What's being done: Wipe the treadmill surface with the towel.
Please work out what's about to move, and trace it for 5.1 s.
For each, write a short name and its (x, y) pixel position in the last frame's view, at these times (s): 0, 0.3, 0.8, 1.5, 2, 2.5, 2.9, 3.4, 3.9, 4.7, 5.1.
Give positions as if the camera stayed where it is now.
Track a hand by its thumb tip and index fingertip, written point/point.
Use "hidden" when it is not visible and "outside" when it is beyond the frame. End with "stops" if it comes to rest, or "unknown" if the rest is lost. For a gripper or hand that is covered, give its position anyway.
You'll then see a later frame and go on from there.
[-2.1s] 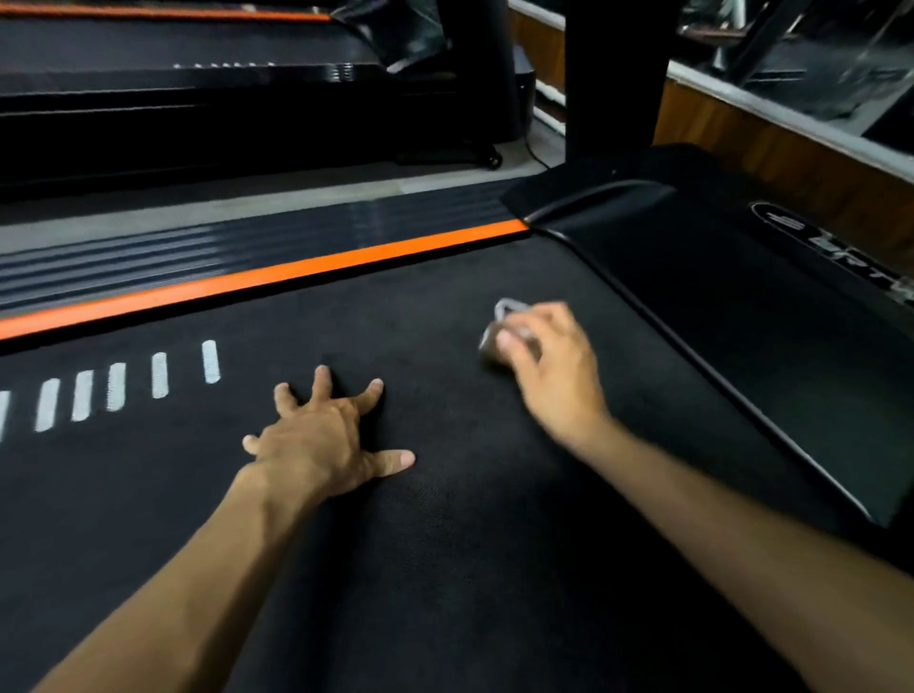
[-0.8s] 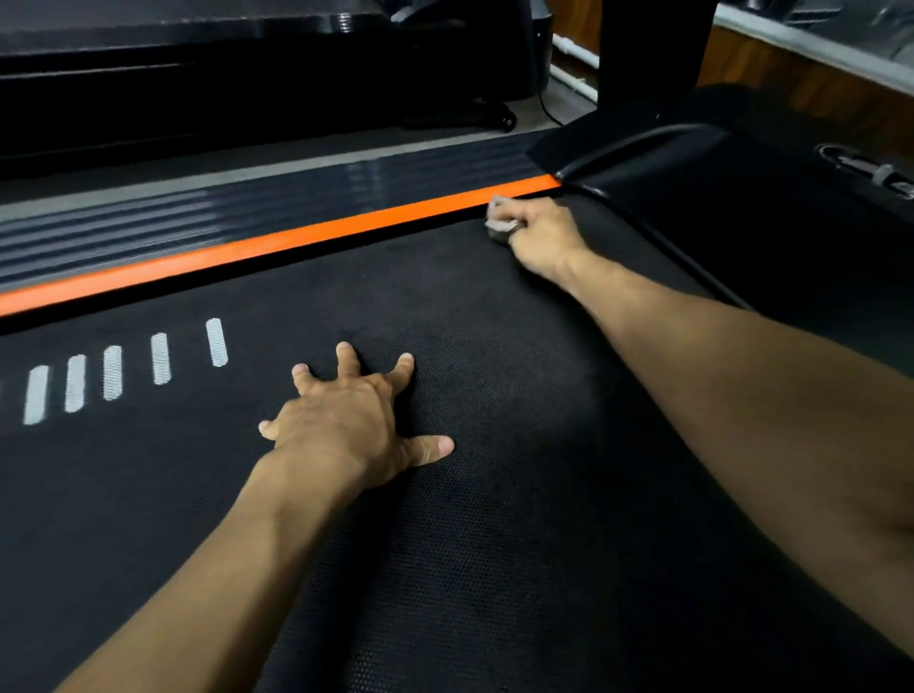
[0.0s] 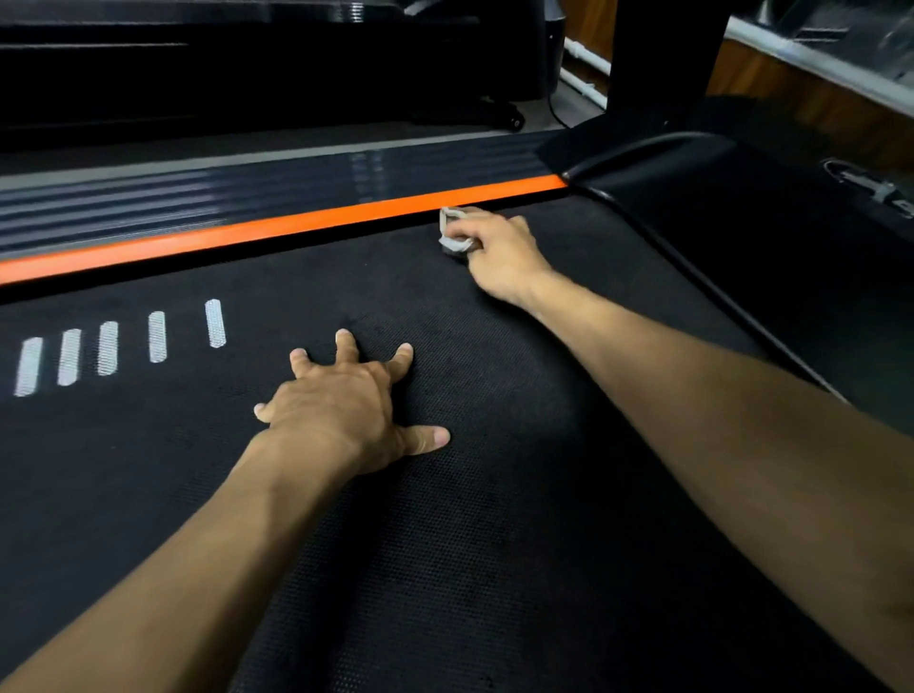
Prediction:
brown towel with white trim: (458, 233) (613, 231) (557, 277) (615, 281) (549, 493) (604, 432) (657, 409) (745, 450) (834, 492) (604, 554) (700, 380)
left hand: (451, 437)/(411, 339) (449, 437)/(409, 339) (451, 437)/(410, 342) (450, 438)/(409, 343) (453, 441)/(408, 346) (569, 617)/(512, 435) (574, 617)/(514, 432) (580, 621)/(514, 434) (580, 623)/(513, 434) (511, 611)/(509, 440) (511, 610)/(509, 440)
right hand: (473, 249)/(440, 239) (613, 252)/(595, 234) (594, 311)/(548, 279) (648, 316)/(608, 278) (606, 550)/(536, 509) (676, 463)/(611, 408) (691, 489)/(630, 430) (790, 517)/(729, 447) (860, 579)/(797, 493) (653, 624)/(591, 572) (702, 423)/(664, 373)

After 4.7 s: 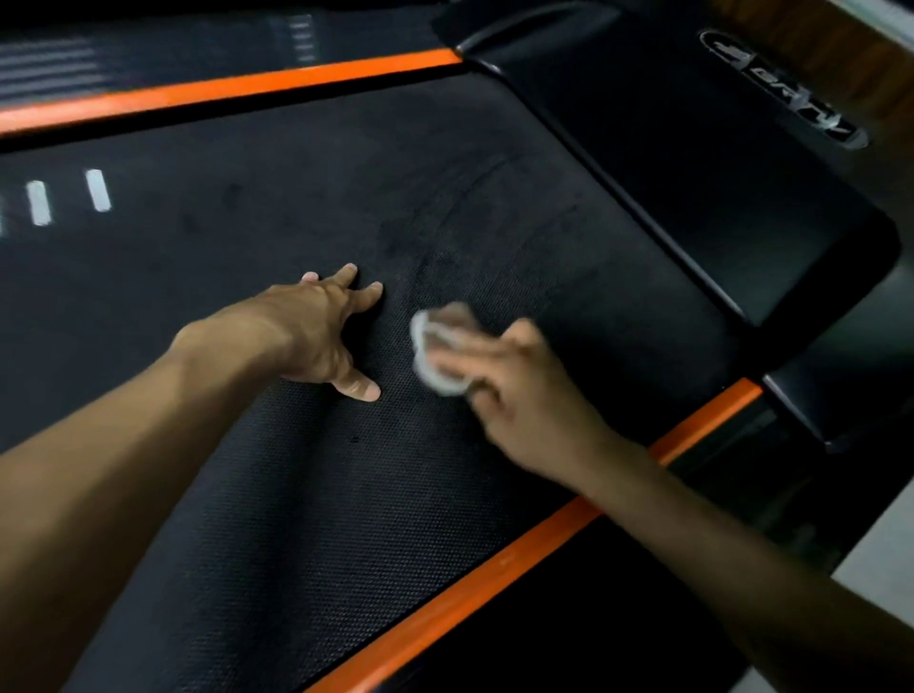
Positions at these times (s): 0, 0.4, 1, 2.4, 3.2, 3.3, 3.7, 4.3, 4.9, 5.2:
brown towel with white trim: (446, 349) (553, 228) (512, 218) (476, 201) (432, 192) (344, 246) (472, 171) (455, 187) (295, 312) (456, 171)
left hand: (376, 397)/(382, 280) (376, 397)/(383, 280) (373, 401)/(371, 282) (364, 396)/(326, 268) (362, 395)/(325, 266) (362, 393)/(324, 267) (361, 395)/(309, 262) (316, 370)/(286, 260) (229, 369)/(252, 256) (217, 374)/(214, 242)
right hand: (484, 397)/(432, 359) (553, 264)/(526, 225) (529, 253)/(495, 217) (470, 230)/(467, 212) (412, 231)/(407, 202) (354, 280)/(333, 244) (474, 193)/(460, 166) (467, 216)/(448, 186) (330, 344)/(272, 327) (463, 199)/(442, 179)

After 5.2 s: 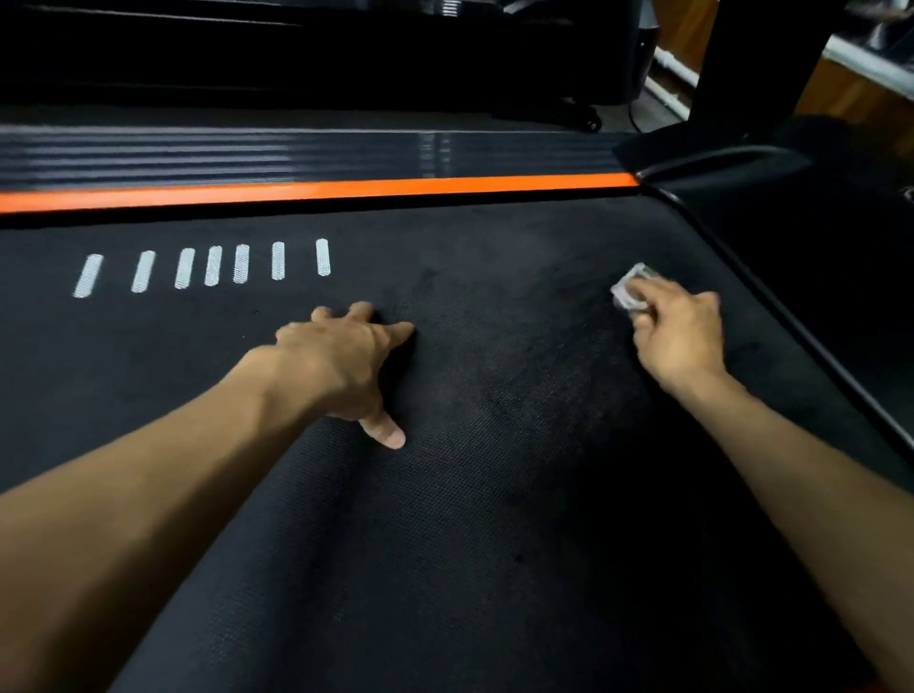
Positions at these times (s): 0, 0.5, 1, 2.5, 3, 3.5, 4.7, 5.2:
brown towel with white trim: (636, 290) (447, 316) (574, 244) (556, 206) (456, 231) (386, 278) (434, 302) (533, 258)
left hand: (393, 450)/(410, 321) (394, 438)/(404, 310) (375, 418)/(405, 307) (376, 415)/(407, 304) (375, 417)/(406, 307) (374, 416)/(402, 307) (375, 412)/(377, 285) (376, 417)/(379, 290)
right hand: (637, 318)/(617, 295) (462, 348)/(431, 316) (557, 269)/(551, 252) (561, 225)/(549, 206) (498, 251)/(466, 224) (421, 316)/(380, 290) (462, 337)/(429, 301) (538, 294)/(513, 270)

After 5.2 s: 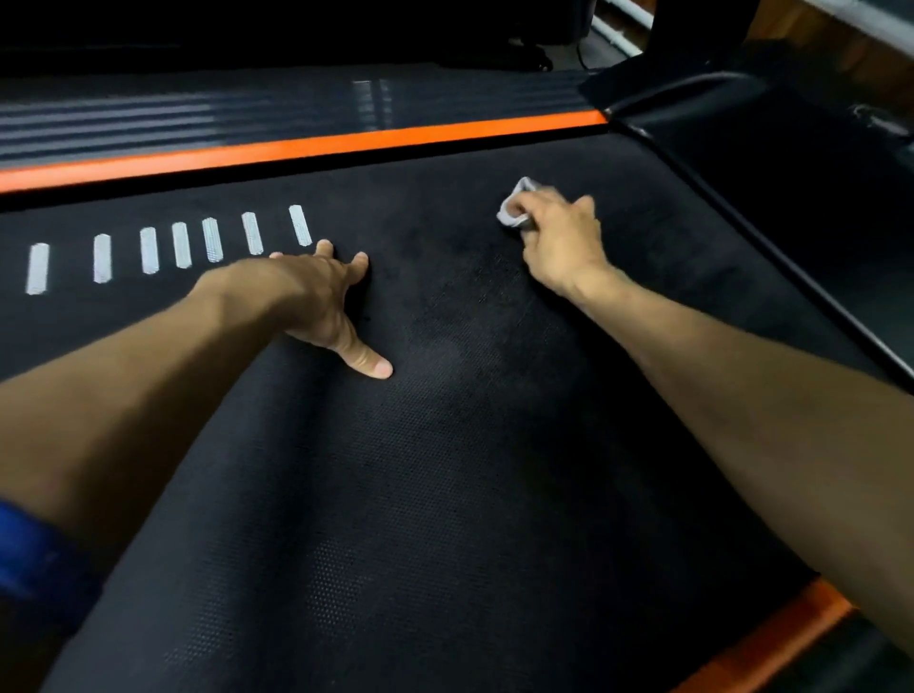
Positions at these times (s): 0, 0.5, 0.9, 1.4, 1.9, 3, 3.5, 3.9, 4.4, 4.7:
brown towel with white trim: (520, 204) (520, 291) (478, 367) (527, 504) (487, 653) (499, 486) (443, 608) (576, 431) (682, 445) (443, 646)
left hand: (393, 378)/(367, 252) (395, 382)/(360, 283) (354, 418)/(358, 369) (346, 428)/(362, 370) (345, 428)/(361, 371) (344, 431)/(362, 371) (359, 448)/(363, 376) (388, 485)/(366, 381) stops
right hand: (527, 242)/(500, 220) (544, 329)/(506, 295) (486, 404)/(465, 365) (570, 381)/(530, 387) (487, 681)/(470, 526) (547, 488)/(533, 432) (458, 658)/(439, 580) (584, 443)/(597, 397) (689, 468)/(685, 420) outside/(455, 640)

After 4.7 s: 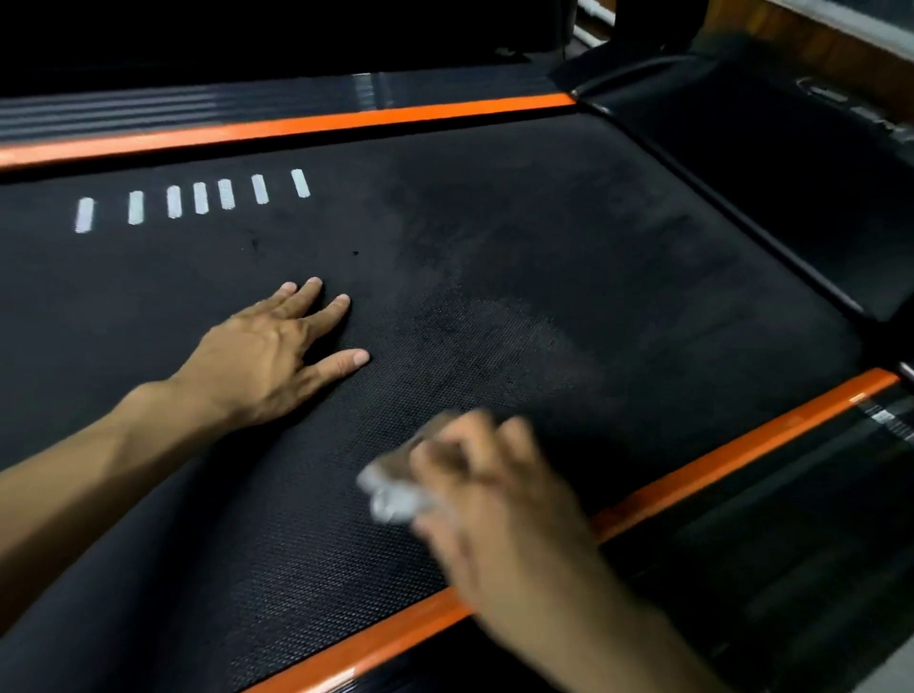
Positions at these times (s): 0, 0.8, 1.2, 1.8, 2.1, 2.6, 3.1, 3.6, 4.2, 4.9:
brown towel with white trim: (410, 474) (339, 469) (322, 444) (376, 404) (412, 337) (219, 513) (291, 349) (435, 254) (454, 230) (415, 226)
left hand: (362, 357)/(349, 291) (287, 318)/(278, 272) (267, 312)/(251, 262) (268, 318)/(255, 267) (238, 312)/(240, 268) (239, 314)/(241, 268) (239, 317)/(243, 268) (241, 316)/(247, 269) (242, 315)/(246, 268) (215, 302)/(232, 267)
right hand: (416, 516)/(420, 470) (371, 491)/(336, 453) (347, 470)/(303, 443) (401, 418)/(359, 383) (448, 325)/(418, 295) (253, 536)/(191, 511) (308, 389)/(274, 354) (446, 260)/(435, 227) (464, 241)/(461, 210) (407, 246)/(400, 213)

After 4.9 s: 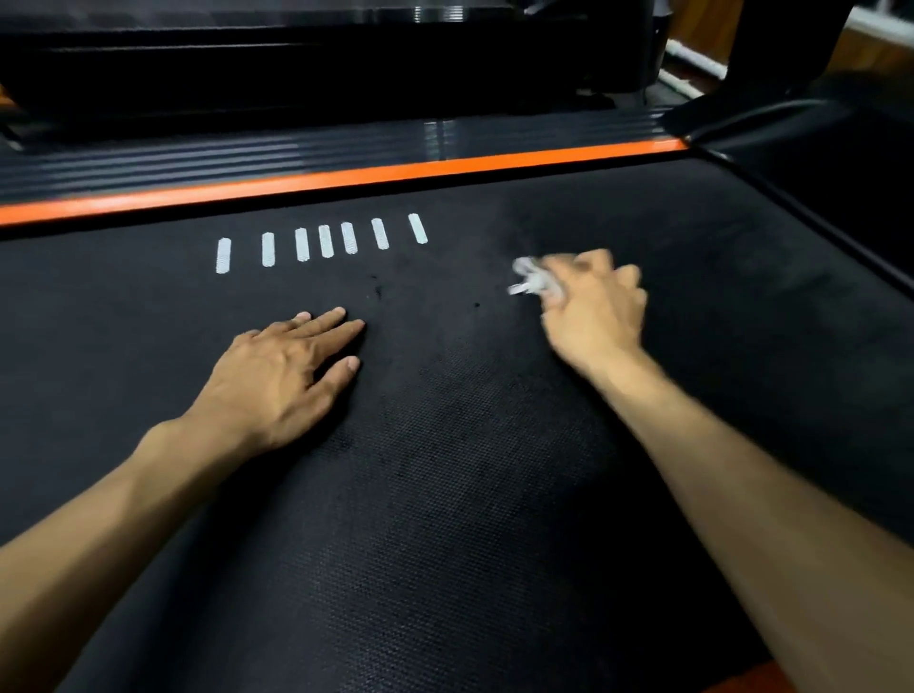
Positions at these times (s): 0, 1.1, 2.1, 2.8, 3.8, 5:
brown towel with white trim: (540, 279) (463, 320) (336, 378) (379, 323) (452, 318) (394, 250)
left hand: (353, 354)/(359, 314) (314, 340)/(302, 327) (301, 325)/(305, 309) (322, 305)/(318, 283) (347, 309)/(332, 268) (349, 306)/(334, 270)
right hand: (531, 299)/(524, 264) (456, 322)/(443, 299) (342, 413)/(333, 358) (371, 378)/(372, 324) (476, 333)/(467, 298) (417, 258)/(403, 227)

